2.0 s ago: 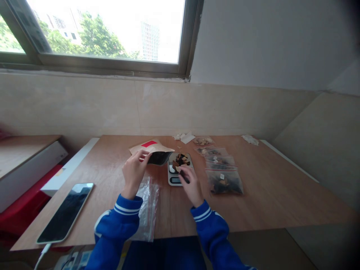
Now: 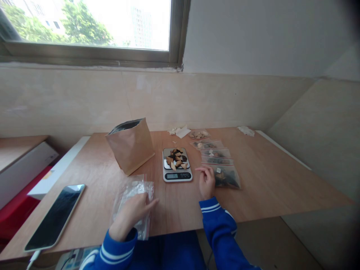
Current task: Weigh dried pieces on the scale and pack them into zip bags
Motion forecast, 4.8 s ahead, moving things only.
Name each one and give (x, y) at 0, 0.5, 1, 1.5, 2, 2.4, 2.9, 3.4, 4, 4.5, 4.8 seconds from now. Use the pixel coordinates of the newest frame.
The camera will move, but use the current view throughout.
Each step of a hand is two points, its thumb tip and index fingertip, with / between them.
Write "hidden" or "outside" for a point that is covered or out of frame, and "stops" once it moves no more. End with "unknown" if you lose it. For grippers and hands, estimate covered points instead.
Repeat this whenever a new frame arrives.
clear zip bag: (134, 205) (134, 203) (147, 174) (141, 166) (151, 172) (155, 171) (160, 176) (158, 171) (153, 166) (155, 167) (155, 168)
bunch of dried pieces: (177, 159) (177, 159) (177, 159) (177, 159) (175, 158) (175, 157) (172, 157) (171, 156) (171, 156) (173, 156) (167, 157)
left hand: (155, 197)/(148, 206) (149, 198)/(146, 206) (151, 175)/(151, 183) (146, 162)/(142, 173) (154, 167)/(151, 173) (158, 167)/(155, 168) (162, 169)/(162, 160) (154, 165)/(159, 163) (146, 160)/(149, 157) (148, 160)/(151, 158) (151, 161)/(154, 159)
right hand: (203, 171)/(196, 171) (171, 192)/(164, 190) (165, 179)/(165, 189) (182, 160)/(184, 153) (180, 160)/(178, 155) (185, 155)/(184, 154) (166, 159)/(166, 158) (157, 168)/(157, 167) (167, 162)/(165, 157) (172, 159)/(169, 156) (161, 157)/(159, 156)

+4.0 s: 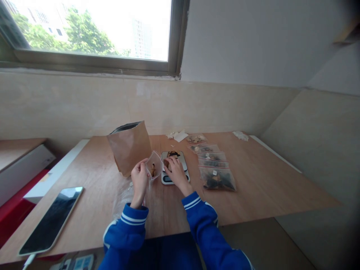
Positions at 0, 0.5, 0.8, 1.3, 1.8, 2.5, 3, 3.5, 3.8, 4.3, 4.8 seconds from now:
clear zip bag: (153, 167) (155, 167) (155, 169) (155, 169) (154, 170) (155, 170) (154, 173) (152, 169) (153, 170) (154, 173) (158, 184)
bunch of dried pieces: (170, 159) (172, 159) (166, 159) (155, 171) (154, 173) (155, 172) (155, 174) (152, 170) (153, 171) (153, 175) (158, 189)
left hand: (146, 162)/(149, 159) (147, 162)/(150, 160) (150, 163)/(153, 161) (148, 164)/(151, 162) (148, 163)/(151, 162) (149, 164)/(152, 162) (147, 164)/(151, 162) (145, 165)/(147, 162) (145, 165)/(147, 162) (146, 169)/(147, 165) (145, 174)/(148, 166)
right hand: (165, 165)/(164, 160) (171, 161)/(167, 159) (160, 160)/(158, 158) (166, 154)/(162, 149) (169, 157)/(169, 156) (169, 145)/(167, 147) (153, 157)/(153, 156) (170, 186)/(164, 181) (170, 176)/(165, 176) (163, 171)/(164, 162) (164, 178)/(161, 170)

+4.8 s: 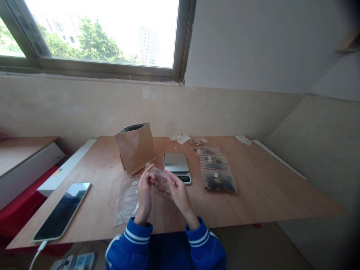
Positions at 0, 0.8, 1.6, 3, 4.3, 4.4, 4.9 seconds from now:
clear zip bag: (161, 182) (171, 185) (171, 188) (173, 188) (171, 189) stops
bunch of dried pieces: (161, 187) (171, 190) (171, 193) (173, 192) (171, 194) stops
left hand: (149, 172)/(152, 165) (158, 173)/(160, 176) (155, 174)/(156, 176) (159, 177)/(160, 178) (164, 179)/(165, 179) (164, 179)/(165, 179) (167, 181)/(166, 181)
right hand: (167, 177)/(164, 170) (187, 172)/(182, 176) (190, 174)/(185, 173) (188, 174)/(186, 175) (180, 177)/(180, 177) (180, 177)/(179, 177) (178, 178)/(177, 178)

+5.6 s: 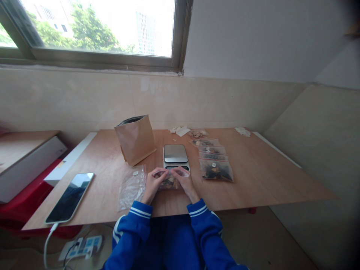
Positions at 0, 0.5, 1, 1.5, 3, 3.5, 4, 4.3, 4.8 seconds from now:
brown paper pouch with red label: (136, 140) (136, 140) (136, 140) (136, 140) (146, 156) (147, 159) (147, 156) (147, 153) (148, 149)
clear zip bag: (169, 179) (169, 179) (170, 178) (187, 173) (220, 178) stops
bunch of dried pieces: (169, 183) (169, 183) (170, 182) (188, 179) (219, 182) stops
handful of dark dried pieces: hidden hidden hidden hidden hidden hidden hidden (149, 165) (151, 156)
left hand: (168, 172)/(168, 172) (168, 172)/(168, 172) (163, 167)/(167, 171) (165, 157)/(176, 165) (144, 168)/(145, 169) (150, 172)/(152, 175) (147, 169)/(150, 168) (145, 162)/(147, 160) (146, 154)/(148, 153)
right hand: (172, 171)/(171, 172) (170, 171)/(170, 172) (177, 166)/(175, 169) (211, 162)/(204, 169) (150, 166)/(145, 166) unknown

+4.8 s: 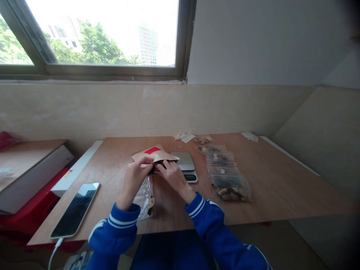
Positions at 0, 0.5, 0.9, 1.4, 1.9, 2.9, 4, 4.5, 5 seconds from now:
brown paper pouch with red label: (154, 157) (156, 155) (155, 153) (152, 151) (152, 149) (152, 151) (151, 154) stops
handful of dark dried pieces: (159, 167) (186, 162) (179, 160) stops
tan and dark dried slices: (151, 205) (151, 205) (151, 205) (151, 205) (151, 205) (136, 205) hidden hidden hidden
left hand: (153, 163)/(154, 162) (153, 158)/(154, 157) (149, 153)/(149, 153) (141, 150)/(141, 149) (141, 149)/(141, 148) (141, 152)/(141, 151) (143, 163)/(144, 162) (145, 173)/(145, 169) (146, 171)/(146, 168)
right hand: (156, 171)/(156, 166) (183, 159)/(181, 155) (176, 155)/(175, 154) (183, 152)/(179, 152) (148, 194)/(144, 189) (143, 208)/(136, 210) (146, 163)/(145, 164) unknown

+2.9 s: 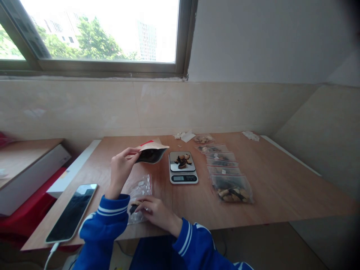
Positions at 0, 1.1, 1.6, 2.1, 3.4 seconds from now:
left hand: (140, 153)/(140, 152) (142, 164)/(142, 163) (144, 175)/(144, 170) (144, 173)/(145, 170) (141, 163)/(140, 160)
right hand: (141, 210)/(134, 213) (145, 164)/(144, 165) unknown

